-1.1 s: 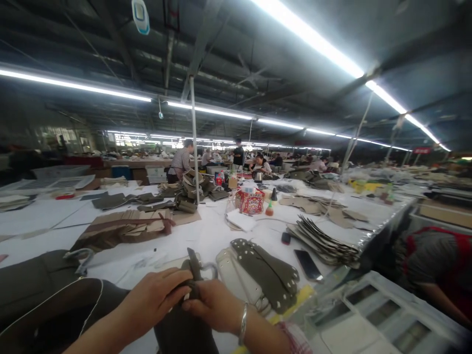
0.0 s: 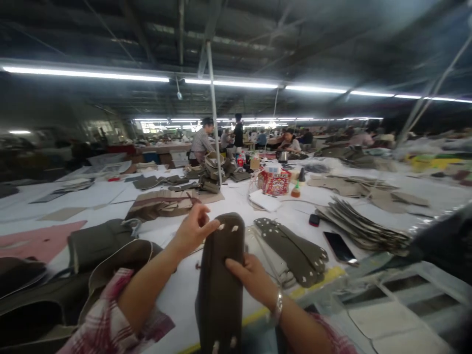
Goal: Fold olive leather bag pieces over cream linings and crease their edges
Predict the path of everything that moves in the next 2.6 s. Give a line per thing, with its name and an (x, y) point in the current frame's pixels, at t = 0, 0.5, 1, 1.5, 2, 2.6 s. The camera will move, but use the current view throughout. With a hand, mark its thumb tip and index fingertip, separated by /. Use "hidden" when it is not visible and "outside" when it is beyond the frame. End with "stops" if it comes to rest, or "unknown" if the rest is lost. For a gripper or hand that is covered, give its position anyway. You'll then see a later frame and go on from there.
olive leather bag shell with studded base: (221, 285) (233, 292) (283, 320) outside outside outside
left hand: (219, 228)/(216, 223) (232, 271)/(229, 269) (278, 291)/(276, 275) outside/(388, 347) (383, 349)/(372, 340) outside
right hand: (226, 263)/(219, 268) (237, 256)/(232, 261) (291, 302)/(282, 285) outside/(408, 352) outside outside

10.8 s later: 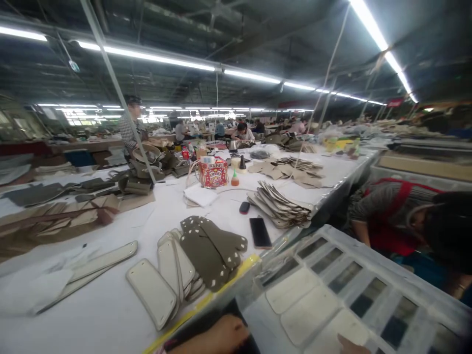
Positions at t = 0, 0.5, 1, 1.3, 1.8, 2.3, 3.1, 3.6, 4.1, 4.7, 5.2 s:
olive bag insert with cream oblong panel: (337, 334) (337, 334) (354, 344) outside hidden hidden hidden hidden hidden hidden hidden
left hand: (253, 330)/(248, 345) outside/(291, 351) outside outside outside/(318, 294) outside outside outside outside outside unknown

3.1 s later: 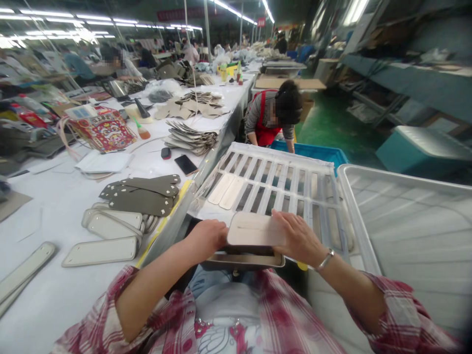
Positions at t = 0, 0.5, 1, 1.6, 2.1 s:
olive leather bag shell with studded base: (243, 261) (229, 263) (228, 269) (227, 262) (233, 266)
olive bag insert with cream oblong panel: (257, 231) (223, 244) (221, 250) (244, 238) (252, 235)
left hand: (225, 240)/(224, 237) (193, 241)/(188, 230) (198, 240)/(199, 232) (239, 251)/(236, 251) (246, 260)/(267, 248)
right hand: (273, 242)/(270, 212) (248, 258)/(239, 234) (247, 267)/(233, 242) (267, 231)/(263, 226) (278, 251)/(269, 244)

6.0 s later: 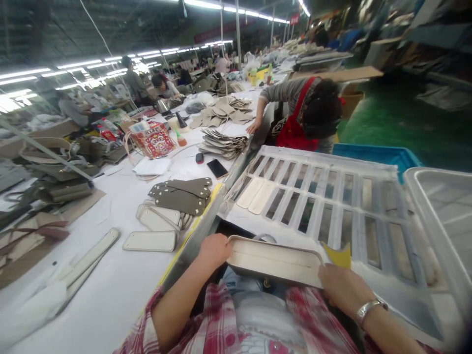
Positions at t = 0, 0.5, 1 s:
left hand: (227, 243)/(225, 248) (229, 243)/(224, 257) (229, 244)/(225, 254)
right hand: (323, 273)/(325, 286) (326, 273)/(327, 287) (333, 280)/(324, 284)

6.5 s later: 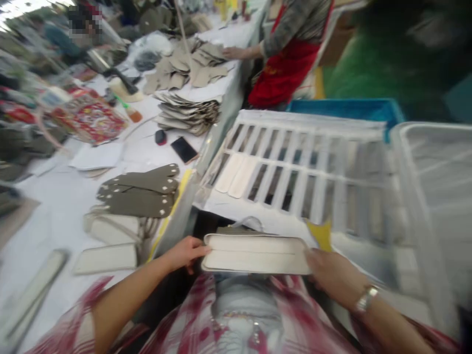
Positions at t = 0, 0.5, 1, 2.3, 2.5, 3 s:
olive leather bag shell with studded base: (251, 238) (250, 249) (249, 247) (245, 245) (256, 245) (252, 244)
olive bag insert with cream oblong panel: (255, 255) (252, 269) (246, 261) (241, 260) (258, 263) (254, 263)
left hand: (214, 250)/(205, 257) (220, 262)/(202, 266) (291, 295)/(299, 274) (294, 317)/(299, 273) (203, 245)/(205, 234) (210, 251)/(206, 246)
right hand: (317, 268)/(311, 269) (307, 268)/(321, 288) (315, 273)/(316, 285) (295, 264)/(313, 272) stops

